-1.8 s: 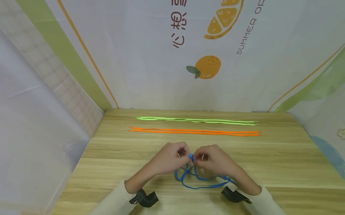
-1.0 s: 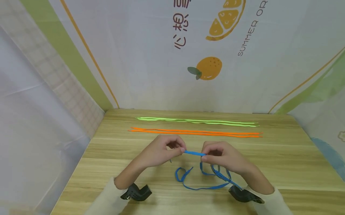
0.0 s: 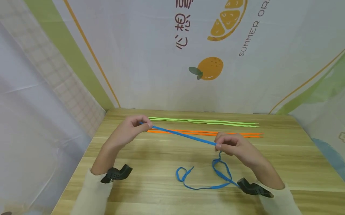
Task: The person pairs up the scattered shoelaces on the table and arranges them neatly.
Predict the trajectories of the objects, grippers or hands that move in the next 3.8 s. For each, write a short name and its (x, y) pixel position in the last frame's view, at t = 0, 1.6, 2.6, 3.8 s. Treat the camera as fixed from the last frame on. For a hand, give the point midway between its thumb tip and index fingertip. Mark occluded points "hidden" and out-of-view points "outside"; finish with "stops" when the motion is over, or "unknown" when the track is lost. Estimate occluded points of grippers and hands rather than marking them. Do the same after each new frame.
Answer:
blue shoelace: (208, 142) (194, 125) (199, 125) (198, 142)
left hand: (148, 127) (117, 115) (123, 122) (129, 139)
right hand: (215, 150) (256, 134) (272, 131) (263, 144)

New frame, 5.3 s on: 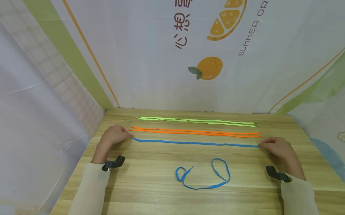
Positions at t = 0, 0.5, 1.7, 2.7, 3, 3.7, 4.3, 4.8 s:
blue shoelace: (205, 188) (205, 188) (205, 188) (205, 188) (207, 184) (197, 154) (190, 137) (187, 121)
left hand: (128, 138) (129, 132) (183, 165) (182, 170) (181, 162) (151, 129) (123, 115) (97, 111)
right hand: (260, 144) (259, 140) (221, 161) (220, 171) (219, 163) (243, 148) (260, 143) (270, 140)

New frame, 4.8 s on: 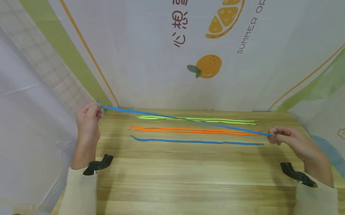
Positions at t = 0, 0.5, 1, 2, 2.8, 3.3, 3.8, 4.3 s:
blue shoelace: (186, 119) (189, 124) (191, 124) (195, 127) (197, 142) (196, 145) stops
left hand: (96, 111) (104, 114) (110, 115) (116, 123) (120, 138) (122, 142) (124, 141) (125, 141)
right hand: (270, 138) (268, 137) (265, 137) (269, 133) (267, 142) (263, 147) (261, 147) (260, 147)

